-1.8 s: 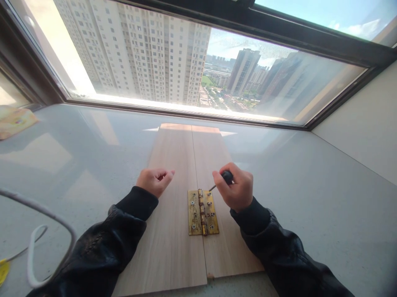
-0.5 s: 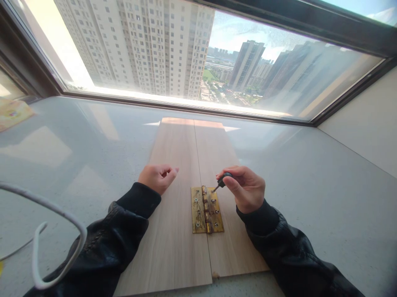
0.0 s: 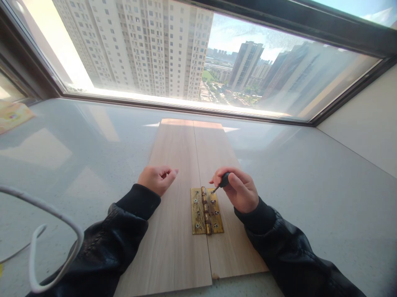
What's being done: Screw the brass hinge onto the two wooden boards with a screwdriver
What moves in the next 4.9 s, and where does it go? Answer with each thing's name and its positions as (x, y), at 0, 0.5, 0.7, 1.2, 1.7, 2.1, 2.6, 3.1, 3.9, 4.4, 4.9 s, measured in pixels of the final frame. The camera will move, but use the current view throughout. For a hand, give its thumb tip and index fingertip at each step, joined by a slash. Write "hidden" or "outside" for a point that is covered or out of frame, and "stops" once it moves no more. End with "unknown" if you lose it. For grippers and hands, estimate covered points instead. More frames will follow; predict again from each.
right hand: (231, 175)/(219, 176) (224, 184)/(223, 175) (228, 183)/(226, 178) (232, 174)/(219, 178) (227, 183)/(227, 173) (232, 180)/(220, 180) (233, 180)/(223, 171) (235, 176)/(217, 183) (233, 173)/(215, 182) (231, 184)/(226, 176) (233, 176)/(220, 179)

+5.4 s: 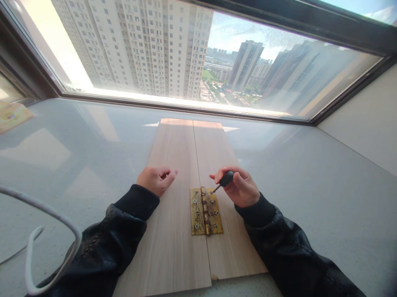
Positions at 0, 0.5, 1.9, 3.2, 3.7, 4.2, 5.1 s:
black-handled screwdriver: (223, 181) (225, 181) (232, 180) (226, 182) (229, 184) (227, 185) (228, 181)
right hand: (235, 175)/(224, 172) (237, 174)/(223, 177) (242, 165)/(227, 181) (239, 172)/(228, 177) (241, 168)/(225, 180) (239, 173)/(225, 179) (242, 168)/(224, 176)

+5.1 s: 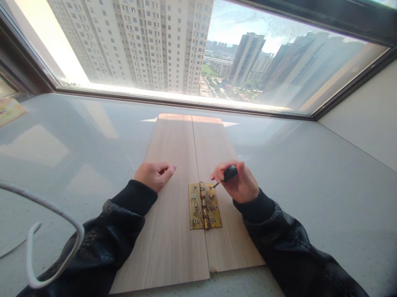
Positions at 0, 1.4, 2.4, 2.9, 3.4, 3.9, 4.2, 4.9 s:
black-handled screwdriver: (226, 176) (222, 184) (243, 183) (233, 187) (229, 189) (230, 191) (227, 189) (230, 191)
small metal screw: (212, 187) hidden (207, 160) stops
right hand: (241, 162)/(223, 170) (209, 184)/(220, 191) (245, 170)/(242, 170) (241, 181)/(239, 182) (241, 181)/(240, 182) (236, 182)/(229, 183) (229, 176)/(230, 186) (226, 181)/(244, 195)

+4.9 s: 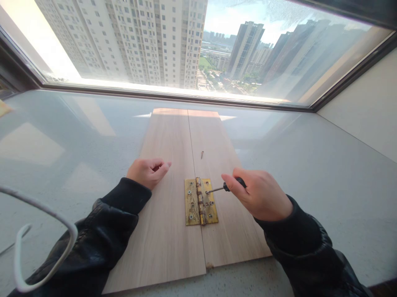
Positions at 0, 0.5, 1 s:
right hand: (222, 176)/(241, 189) (224, 176)/(239, 187) (235, 169)/(233, 173)

